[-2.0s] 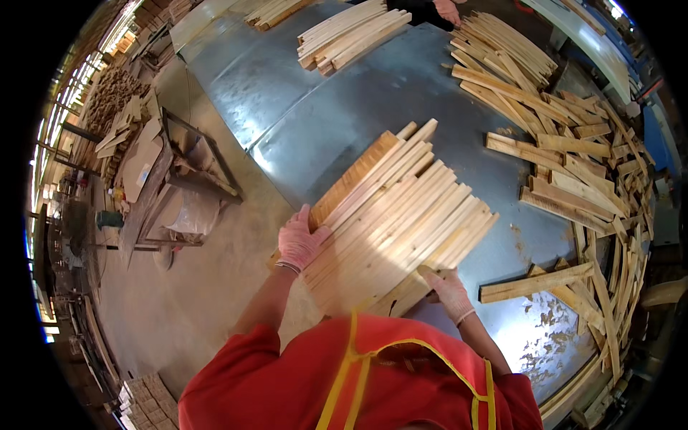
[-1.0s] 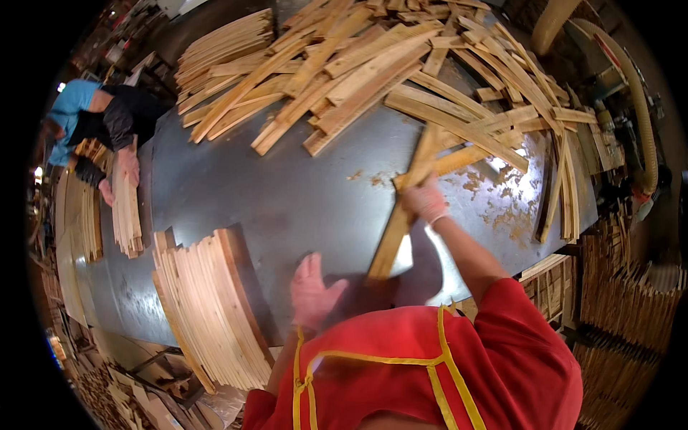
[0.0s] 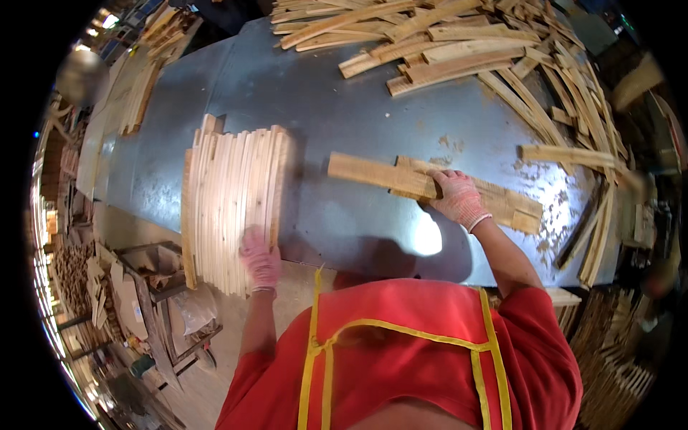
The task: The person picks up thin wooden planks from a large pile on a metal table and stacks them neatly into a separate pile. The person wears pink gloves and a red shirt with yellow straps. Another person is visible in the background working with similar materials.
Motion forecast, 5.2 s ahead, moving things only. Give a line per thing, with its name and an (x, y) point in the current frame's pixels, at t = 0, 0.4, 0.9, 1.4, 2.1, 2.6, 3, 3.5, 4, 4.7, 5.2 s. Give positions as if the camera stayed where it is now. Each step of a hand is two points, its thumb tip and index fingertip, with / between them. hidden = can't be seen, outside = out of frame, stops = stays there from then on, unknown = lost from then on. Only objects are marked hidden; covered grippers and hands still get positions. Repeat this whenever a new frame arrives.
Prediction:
pair of brown wooden planks: (462, 191) (470, 191) (467, 152) (445, 176) (445, 176) (439, 173) (382, 169) (364, 193) (295, 223) stops
brown wooden plank: (419, 186) (456, 208) (459, 157) (388, 163) (280, 221) (280, 221) hidden hidden hidden hidden hidden
pale wooden plank: (575, 157) (575, 157) (575, 157) (520, 173) (382, 177) (284, 214) (283, 217) (283, 217) hidden hidden hidden
golden wooden plank: hidden hidden hidden hidden hidden hidden (538, 142) (458, 165) (309, 222) (330, 215) (330, 197)
brown wooden plank: hidden hidden hidden hidden hidden hidden hidden hidden hidden (531, 170) (368, 192)
left hand: (275, 247)/(257, 226) (338, 238)/(326, 206) (433, 192)/(424, 182) (379, 208)/(373, 195) (402, 223)/(383, 197) (328, 229)/(303, 208) (388, 214)/(359, 187) (369, 240)/(350, 213) (294, 305)/(287, 299) (251, 308)/(262, 297) (341, 253)/(330, 234)
right hand: (432, 203)/(431, 175) (470, 219)/(471, 192) (462, 161)/(459, 145) (479, 181)/(475, 165) (411, 123)/(414, 120) (432, 171)/(452, 147) (467, 150)/(462, 123) (448, 110)/(447, 112) (322, 204)/(330, 181) (341, 202)/(339, 197) (379, 167)/(369, 167)

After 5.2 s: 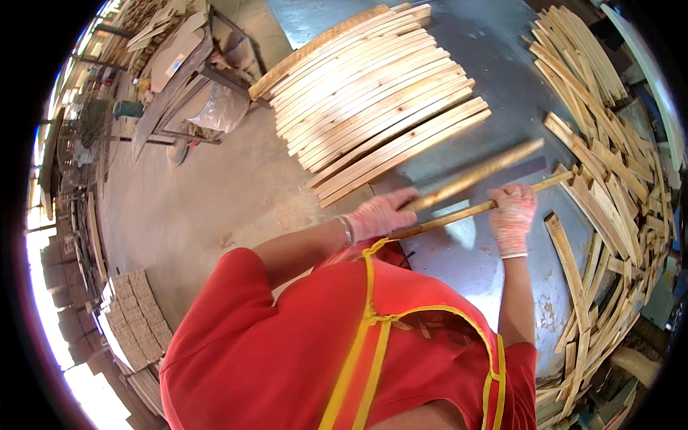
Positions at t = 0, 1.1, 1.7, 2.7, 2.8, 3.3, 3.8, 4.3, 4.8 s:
golden wooden plank: (464, 181) (368, 97) (348, 66) (348, 66) (348, 66) (348, 66) (348, 66) (348, 66) hidden
brown wooden plank: (478, 207) (449, 171) (416, 111) (407, 90) (399, 78) (399, 80) (387, 80) (375, 84) hidden
thin wooden plank: hidden hidden hidden hidden hidden (423, 149) (424, 161) (448, 147) (555, 296)
left hand: (414, 220)/(417, 195) (293, 118)/(318, 122) (298, 75)/(296, 66) (349, 133)/(344, 103) (347, 124)/(341, 97) (355, 153)/(361, 111) (341, 134)/(350, 98) (324, 124)/(334, 95) (322, 129)/(329, 98)
right hand: (500, 202)/(495, 193) (430, 180)/(468, 176) (412, 109)/(449, 105) (362, 137)/(392, 120) (357, 138)/(384, 117) (363, 140)/(371, 120) (416, 156)/(422, 160) (453, 137)/(458, 137) (412, 140)/(438, 136)

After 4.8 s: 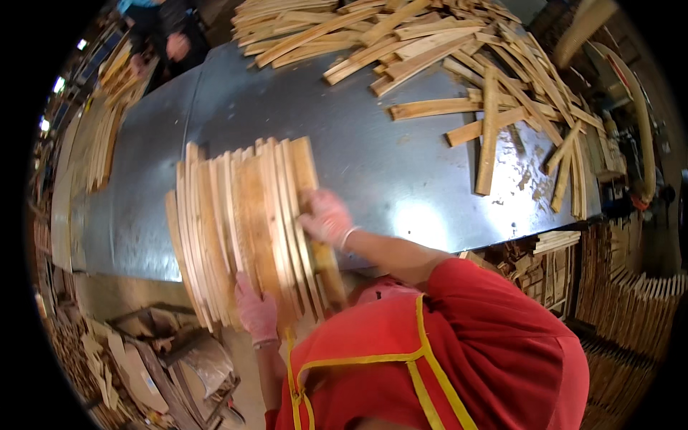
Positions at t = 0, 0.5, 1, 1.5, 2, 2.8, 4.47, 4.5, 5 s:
golden wooden plank: (489, 125) (487, 142) (411, 169) (326, 217) (321, 220) (302, 206) (319, 219) (319, 219) hidden
pair of pale wooden planks: hidden hidden hidden hidden (447, 105) (398, 166) (432, 147) (421, 151) (339, 225)
left hand: (263, 292)/(238, 274) (281, 297)/(240, 282) (265, 277)/(257, 267) (302, 278)/(264, 257) (283, 280)/(254, 264) (316, 282)/(308, 256) (425, 227)/(405, 200) (427, 232)/(403, 207) (358, 283)/(331, 265)
right hand: (303, 220)/(308, 194) (463, 125)/(475, 114) (407, 171)/(409, 152) (323, 225)/(327, 218) (384, 152)/(378, 125) (404, 167)/(395, 169) (449, 157)/(432, 144) (440, 166)/(425, 153) (328, 236)/(338, 221)

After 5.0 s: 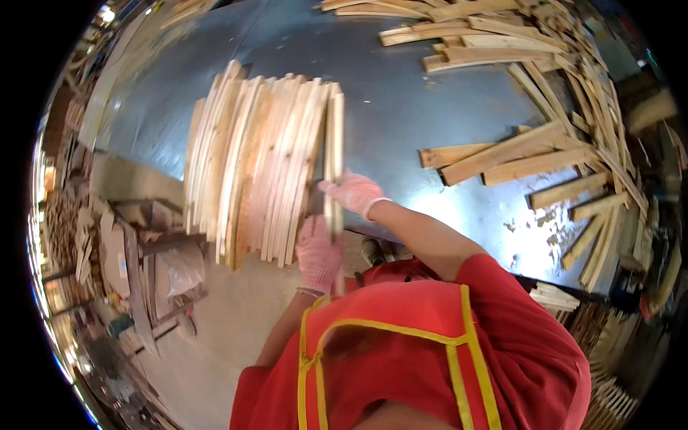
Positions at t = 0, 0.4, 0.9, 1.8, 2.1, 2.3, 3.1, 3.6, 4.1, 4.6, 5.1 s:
pair of pale wooden planks: (334, 177) (318, 159) (331, 166) hidden hidden hidden hidden hidden hidden hidden hidden
brown wooden plank: (503, 153) (503, 153) (494, 139) (328, 165) (325, 172) hidden hidden hidden hidden hidden hidden
long wooden plank: (537, 164) (537, 164) (533, 162) (338, 165) (334, 175) hidden hidden hidden hidden hidden hidden
golden wooden plank: (468, 154) (468, 154) (468, 154) (468, 154) (491, 152) (475, 171) (401, 166) (334, 178) hidden hidden hidden
thin wooden plank: hidden hidden (558, 136) (558, 136) (558, 136) (558, 136) (433, 168) (346, 181) hidden hidden hidden
pale wooden plank: hidden hidden hidden hidden hidden hidden (586, 206) (586, 206) (557, 196) (505, 189) (369, 175)
pair of wooden planks: hidden hidden hidden hidden hidden hidden (554, 140) (554, 140) (554, 140) (551, 144) (455, 175)
left hand: (336, 242)/(317, 214) (309, 218)/(300, 190) (469, 212)/(465, 171) (325, 243)/(311, 218) (378, 226)/(374, 195) (414, 214)/(411, 178) (384, 230)/(377, 217) (330, 242)/(319, 213) (437, 226)/(440, 188) (439, 237)/(441, 209) (351, 264)/(340, 242)
right hand: (323, 185)/(342, 176) (426, 135)/(428, 125) (544, 153)/(544, 154) (337, 181)/(342, 164) (457, 167)/(457, 152) (444, 164)/(439, 141) (415, 170)/(421, 162) (444, 148)/(452, 132) (524, 216)/(535, 213) (541, 150)/(538, 122) (439, 142)/(439, 143)

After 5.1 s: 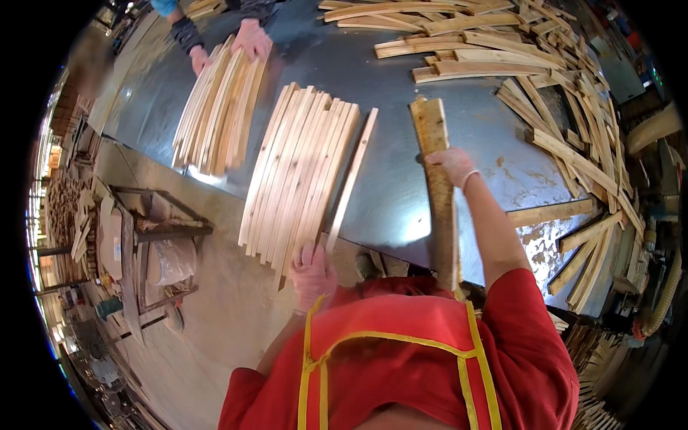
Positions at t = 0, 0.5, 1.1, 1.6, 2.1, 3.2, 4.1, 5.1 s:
pale wooden plank: (351, 181) (336, 179) hidden hidden hidden hidden hidden hidden
pair of wooden planks: (441, 188) (348, 184) (352, 190) (352, 190) hidden hidden hidden hidden
dark wooden plank: (548, 213) (548, 213) (480, 216) (472, 208) (389, 171) (358, 179) hidden hidden
bunch of long wooden planks: (570, 159) (570, 159) (550, 143) (498, 139) (406, 169) (375, 172) (375, 160) hidden
bunch of wooden planks: hidden hidden hidden (543, 133) (543, 133) (495, 168) (404, 177) (388, 188)
pair of wooden planks: hidden hidden hidden hidden hidden (460, 81) (439, 114) (409, 194)
left hand: (329, 266)/(319, 244) (344, 238)/(330, 206) (431, 237)/(430, 201) (411, 249)/(401, 233) (376, 238)/(354, 215) (364, 236)/(348, 204) (377, 232)/(371, 200) (383, 232)/(366, 204)
right hand: (427, 155)/(428, 157) (385, 182)/(393, 158) (536, 171)/(541, 138) (518, 177)/(519, 142) (378, 199)/(379, 194) (487, 185)/(493, 173) (443, 137)/(444, 110) (392, 233)/(393, 224)

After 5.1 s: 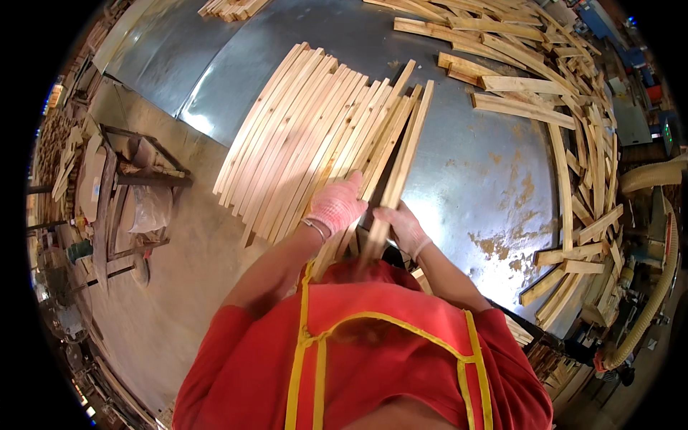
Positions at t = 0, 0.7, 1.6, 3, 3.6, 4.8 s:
pair of wooden planks: (399, 172) (398, 153) (372, 182) (372, 182) (370, 197) (368, 140)
brown wooden plank: hidden (319, 172) (291, 152) (276, 135) (286, 134) (273, 138)
bunch of thin wooden planks: hidden hidden (328, 173) (321, 162) (283, 156) (287, 151)
pale wooden plank: hidden hidden hidden (412, 194) (512, 155) (512, 155)
left hand: (365, 206)/(353, 176) (371, 217)/(369, 191) (287, 133)/(302, 132) (328, 203)/(308, 172) (269, 180)/(254, 158) (354, 227)/(358, 204)
right hand: (374, 208)/(376, 201) (395, 155)/(385, 157) (415, 179)/(426, 172) (429, 139)/(439, 148) (382, 107)/(384, 85) (354, 180)/(370, 168)

